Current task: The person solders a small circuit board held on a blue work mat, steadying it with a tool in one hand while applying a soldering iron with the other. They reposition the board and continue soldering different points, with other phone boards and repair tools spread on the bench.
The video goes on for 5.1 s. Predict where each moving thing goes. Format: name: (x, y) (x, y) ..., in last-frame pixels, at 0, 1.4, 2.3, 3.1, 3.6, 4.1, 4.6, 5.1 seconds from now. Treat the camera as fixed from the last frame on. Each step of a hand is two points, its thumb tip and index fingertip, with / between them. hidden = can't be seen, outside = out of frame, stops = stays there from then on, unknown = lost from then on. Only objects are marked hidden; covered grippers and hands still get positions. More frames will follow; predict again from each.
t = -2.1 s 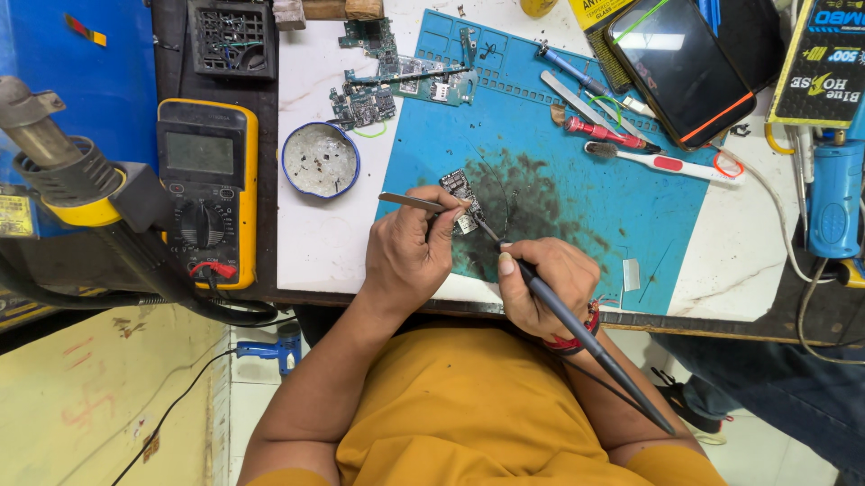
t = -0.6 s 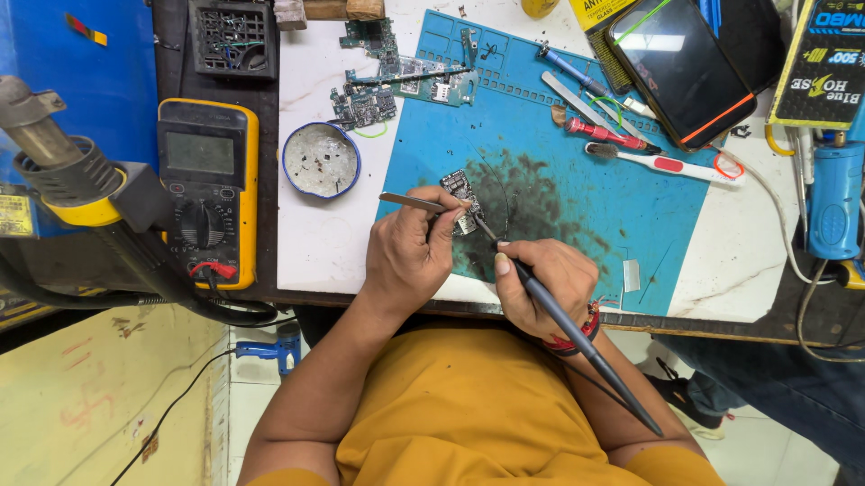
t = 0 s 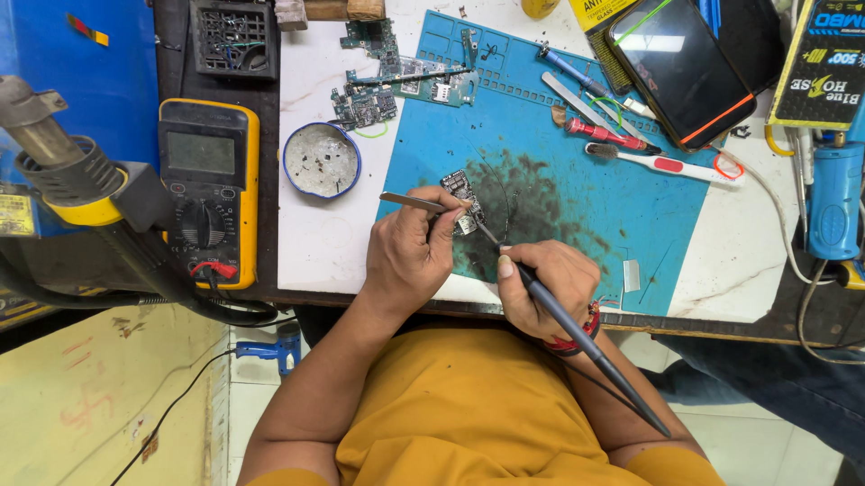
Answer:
gray-blue soldering iron: (560, 312) (557, 312) (556, 313) (559, 313) (547, 298) (497, 254) (493, 252) (476, 249)
metal tweezers: (420, 204) (421, 204) (420, 203) (420, 203) (400, 197) (373, 197) (374, 200) (350, 218)
left hand: (460, 207)/(450, 201) (458, 206)/(450, 199) (460, 208)/(450, 201) (461, 207)/(450, 200) (445, 202)/(436, 192) (421, 197)/(408, 185) (426, 200)/(411, 188) (390, 210)/(376, 203)
right hand: (506, 254)/(510, 251) (506, 254)/(510, 252) (508, 254)/(510, 252) (510, 256)/(514, 254) (511, 240)/(513, 228) (461, 233)/(484, 191) (454, 239)/(480, 197) (460, 247)/(453, 191)

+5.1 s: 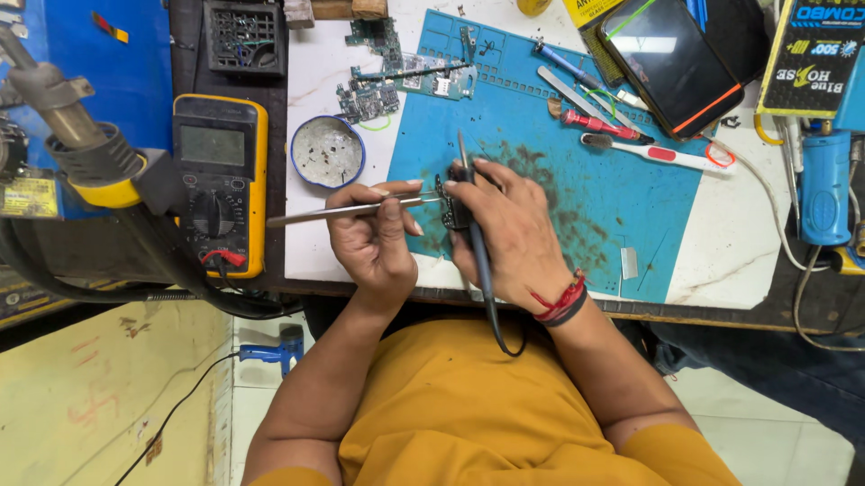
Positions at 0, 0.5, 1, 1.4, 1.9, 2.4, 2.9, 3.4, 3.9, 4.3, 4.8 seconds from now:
small phone circuit board: (453, 201) (469, 199) stops
gray-blue soldering iron: (477, 240) (545, 244) (574, 293) (569, 292) (569, 292) (569, 292) (568, 290) (566, 291) (566, 290) (574, 269) (571, 282)
metal tweezers: (354, 211) (415, 194) stops
left hand: (393, 203)/(379, 196) (454, 199)/(446, 191) (462, 200)/(451, 193) (464, 200)/(453, 192) (463, 198)/(451, 193) stops
right hand: (461, 239)/(454, 183) (502, 229)/(536, 172) (516, 245)/(525, 245) (510, 244)/(518, 242) (510, 243)/(517, 243) (511, 243)/(518, 244) (512, 242)/(520, 240) (511, 240)/(519, 238) (510, 241)/(518, 239) (526, 237)/(543, 221) (508, 234)/(518, 236)

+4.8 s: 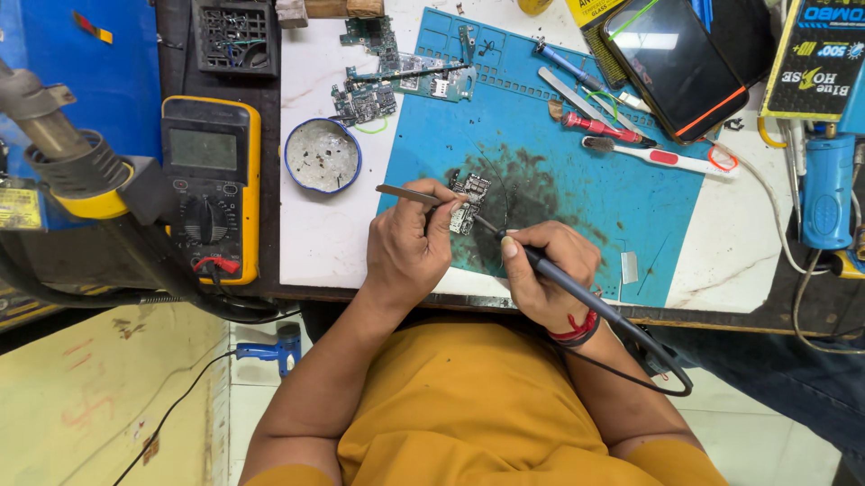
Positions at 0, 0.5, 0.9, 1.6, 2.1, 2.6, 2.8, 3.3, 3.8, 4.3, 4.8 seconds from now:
gray-blue soldering iron: (570, 286) (570, 285) (571, 283) (571, 282) (571, 283) (567, 281) (539, 275) (497, 248) (561, 294) (564, 303) (561, 302)
metal tweezers: (419, 197) (418, 197) (417, 196) (419, 193) (418, 193) (419, 194) (397, 198) (370, 201) (417, 195) stops
left hand: (455, 199)/(445, 193) (455, 199)/(445, 193) (455, 200)/(445, 193) (455, 198)/(445, 191) (456, 197)/(446, 190) (456, 198)/(446, 193) (443, 199)/(435, 192) (419, 199)/(405, 190) (456, 200)/(448, 194) stops
right hand: (507, 237)/(517, 239) (506, 237)/(515, 237) (506, 237)/(515, 238) (509, 234)/(516, 237) (509, 236)/(516, 239) (514, 236)/(519, 228) (500, 233)/(509, 203) (461, 239)/(488, 180) (512, 245)/(519, 230) (510, 248)/(516, 251) (506, 247)/(513, 251)

